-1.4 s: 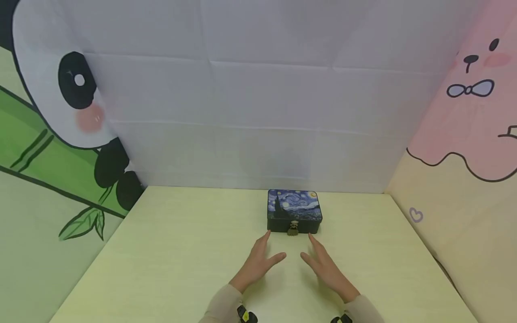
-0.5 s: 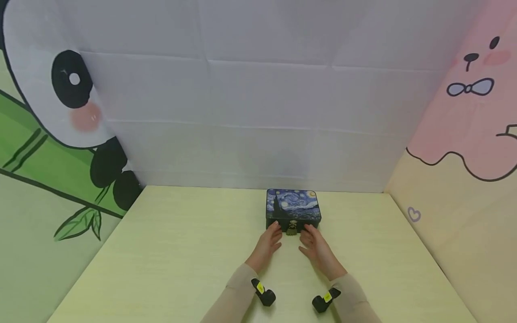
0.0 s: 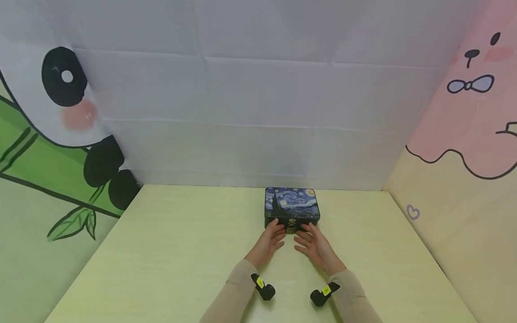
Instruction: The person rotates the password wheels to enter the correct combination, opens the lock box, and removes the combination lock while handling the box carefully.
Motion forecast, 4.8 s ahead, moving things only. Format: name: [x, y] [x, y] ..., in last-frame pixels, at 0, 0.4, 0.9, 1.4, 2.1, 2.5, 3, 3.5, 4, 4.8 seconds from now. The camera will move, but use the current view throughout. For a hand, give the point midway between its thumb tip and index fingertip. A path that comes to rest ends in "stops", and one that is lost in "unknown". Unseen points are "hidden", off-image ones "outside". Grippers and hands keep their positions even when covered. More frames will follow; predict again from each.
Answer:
right hand: [298, 223] [298, 226] [296, 228] [289, 228] stops

